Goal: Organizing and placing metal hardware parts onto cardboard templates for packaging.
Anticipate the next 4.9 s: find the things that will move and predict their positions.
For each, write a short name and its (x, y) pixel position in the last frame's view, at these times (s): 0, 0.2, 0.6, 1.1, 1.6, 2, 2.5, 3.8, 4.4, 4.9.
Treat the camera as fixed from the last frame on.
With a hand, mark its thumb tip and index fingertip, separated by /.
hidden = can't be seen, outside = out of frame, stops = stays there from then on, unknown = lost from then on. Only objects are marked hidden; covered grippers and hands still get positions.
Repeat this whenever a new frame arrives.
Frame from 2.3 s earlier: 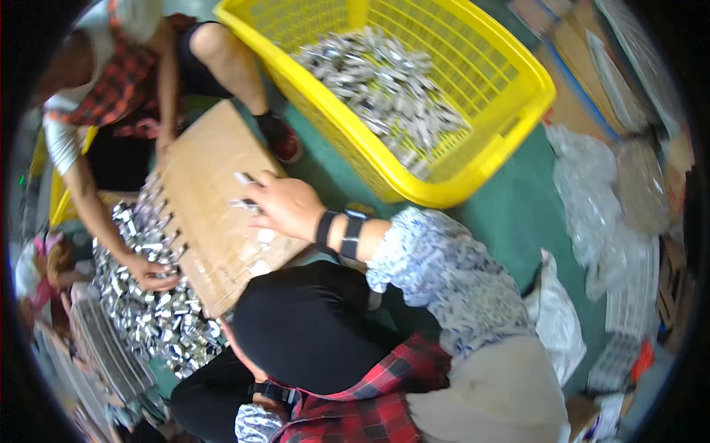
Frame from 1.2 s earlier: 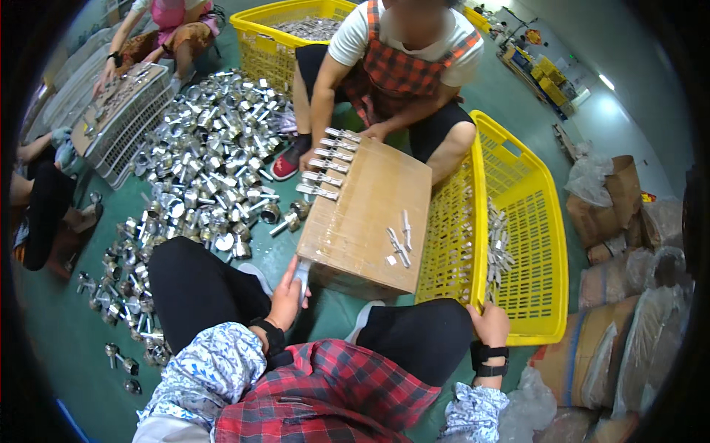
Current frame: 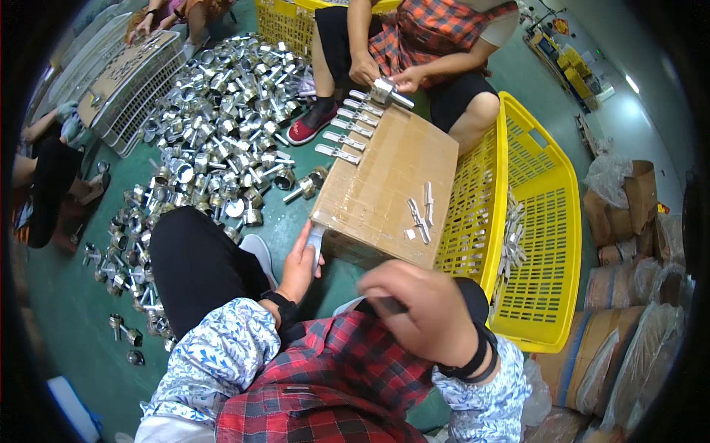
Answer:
roll of clear tape: (315, 244) (316, 245) (310, 251) (308, 253) (309, 253) (310, 254) (311, 253) (309, 264) stops
small dark cutter blade: (388, 306) (463, 279) (560, 279) (441, 270) (373, 262) (342, 257) (342, 257) (345, 254) (336, 253) (332, 250)
left hand: (311, 247)/(308, 222) (312, 250)/(307, 225) (307, 250)/(303, 226) (307, 253)/(302, 228) (307, 253)/(302, 229) (307, 254)/(302, 229) (308, 253)/(303, 229) (305, 256)/(303, 237) (303, 253)/(300, 234) (300, 253)/(297, 234)
right hand: (375, 300)/(369, 285) (406, 323)/(348, 338) (500, 337)/(484, 382) (351, 253)/(352, 235) (355, 256)/(357, 247) (355, 254)/(359, 246) (357, 256)/(361, 250) (359, 254)/(361, 250) (349, 255)/(354, 251) (352, 256)/(353, 253)

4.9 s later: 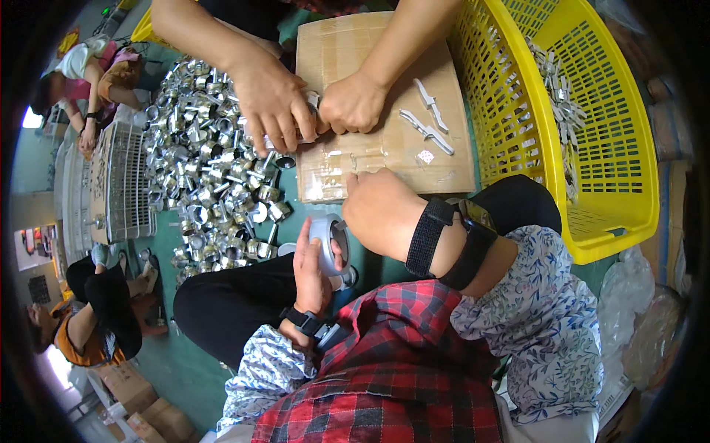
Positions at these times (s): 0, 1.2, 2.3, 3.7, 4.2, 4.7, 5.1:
roll of clear tape: (328, 245) (322, 271) (328, 290) hidden (325, 292) (326, 292) (326, 286)
small dark cutter blade: (339, 225) (366, 216) (367, 218) (366, 219) (365, 221) (370, 220) (375, 218)
left hand: (315, 240)/(309, 218) (328, 294)/(312, 260) (326, 255)/(335, 261) unknown
right hand: (363, 220)/(367, 213) (377, 205)/(374, 200) (378, 212)/(380, 208) (374, 212)/(377, 209) (375, 215)/(377, 209) (380, 214)/(379, 209) (382, 212)/(383, 208)

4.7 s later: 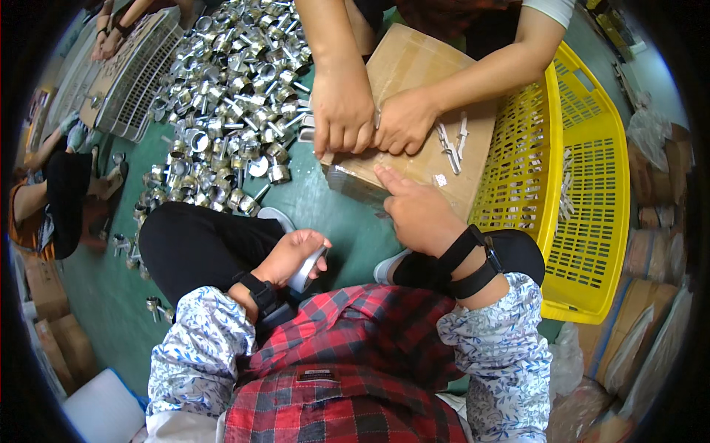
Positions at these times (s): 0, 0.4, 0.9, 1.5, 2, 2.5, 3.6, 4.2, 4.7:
roll of clear tape: (307, 267) (312, 261) (333, 219) (327, 241) (336, 237) (319, 219) (309, 148) (318, 144) (322, 139)
small dark cutter blade: (383, 215) (389, 215) (392, 193) (357, 205) (354, 207) (374, 227) hidden hidden hidden
left hand: (321, 236)/(327, 247) (324, 228)/(331, 237) (349, 195)/(357, 191) (345, 213)/(351, 219) (346, 217)/(353, 226) (322, 203)/(332, 207) (333, 124)/(332, 134) stops
right hand: (396, 213)/(394, 209) (399, 213)/(399, 209) (396, 199)/(395, 183) (366, 209)/(372, 202) (369, 212)/(374, 215) (392, 229)/(396, 229) (415, 226)/(412, 220) (408, 216)/(407, 193) (401, 206)/(405, 203)

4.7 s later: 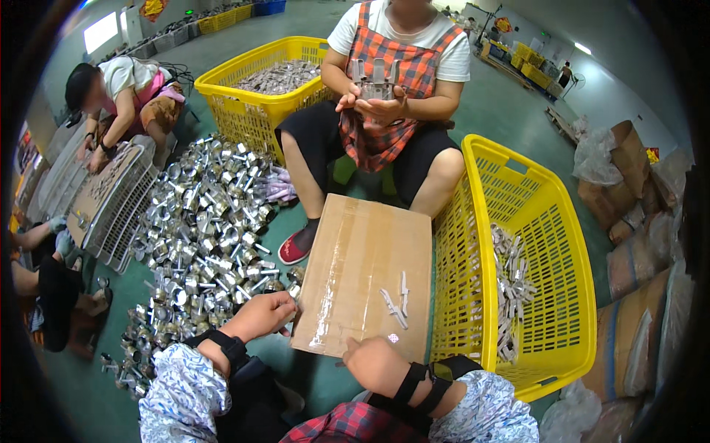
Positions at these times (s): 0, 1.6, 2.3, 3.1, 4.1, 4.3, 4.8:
roll of clear tape: (284, 316) (325, 280) (331, 275) (315, 250) (325, 238) stops
small dark cutter blade: hidden hidden hidden (465, 326) (364, 372) (360, 376) (355, 381)
left hand: (294, 305)/(294, 313) (326, 261)/(334, 265) (332, 250)/(341, 254) (313, 220)/(321, 222) (318, 222)/(322, 216) stops
right hand: (356, 362)/(359, 358) outside unknown

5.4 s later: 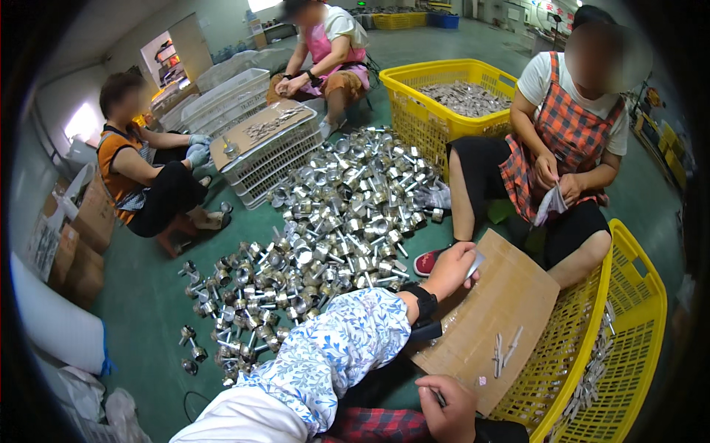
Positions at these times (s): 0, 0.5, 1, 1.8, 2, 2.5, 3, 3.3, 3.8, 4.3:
roll of clear tape: (473, 265) (458, 261) (457, 264) (459, 264) (463, 264) (470, 258) (477, 248) (466, 256) (370, 374) (382, 364)
small dark cutter blade: (439, 398) (431, 361) (401, 385) (395, 393) (396, 393) (397, 393) (398, 392) (414, 380) stops
left hand: (473, 249)/(476, 245) (466, 240)/(470, 236) (465, 243)/(468, 240) (464, 244)/(466, 240) (468, 244)/(470, 238) (470, 245)/(473, 241) (480, 237)/(474, 222) (462, 263)/(468, 260) (364, 378)/(371, 371) (391, 351)/(393, 335)
right hand: (428, 387)/(422, 382) (446, 368)/(446, 367) (418, 390)/(419, 390) (411, 400)/(412, 399) (412, 401)/(415, 400) (411, 408)/(416, 408) (415, 398)/(416, 398) (429, 385)/(429, 387) stops

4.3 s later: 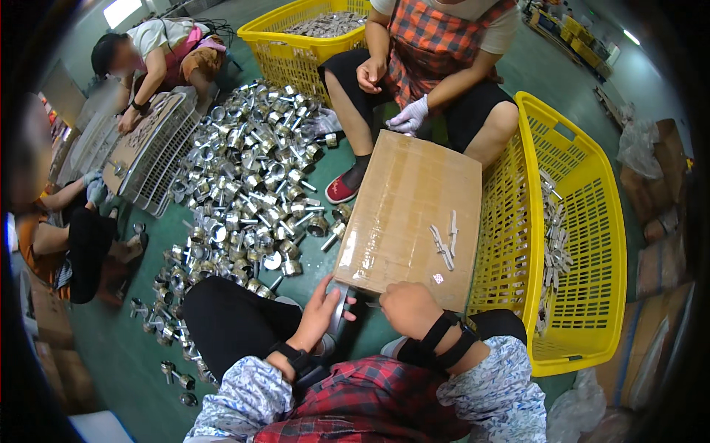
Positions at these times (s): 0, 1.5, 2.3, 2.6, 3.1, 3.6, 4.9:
roll of clear tape: (336, 307) (339, 306) (347, 305) (348, 304) (351, 304) (344, 306) (351, 302)

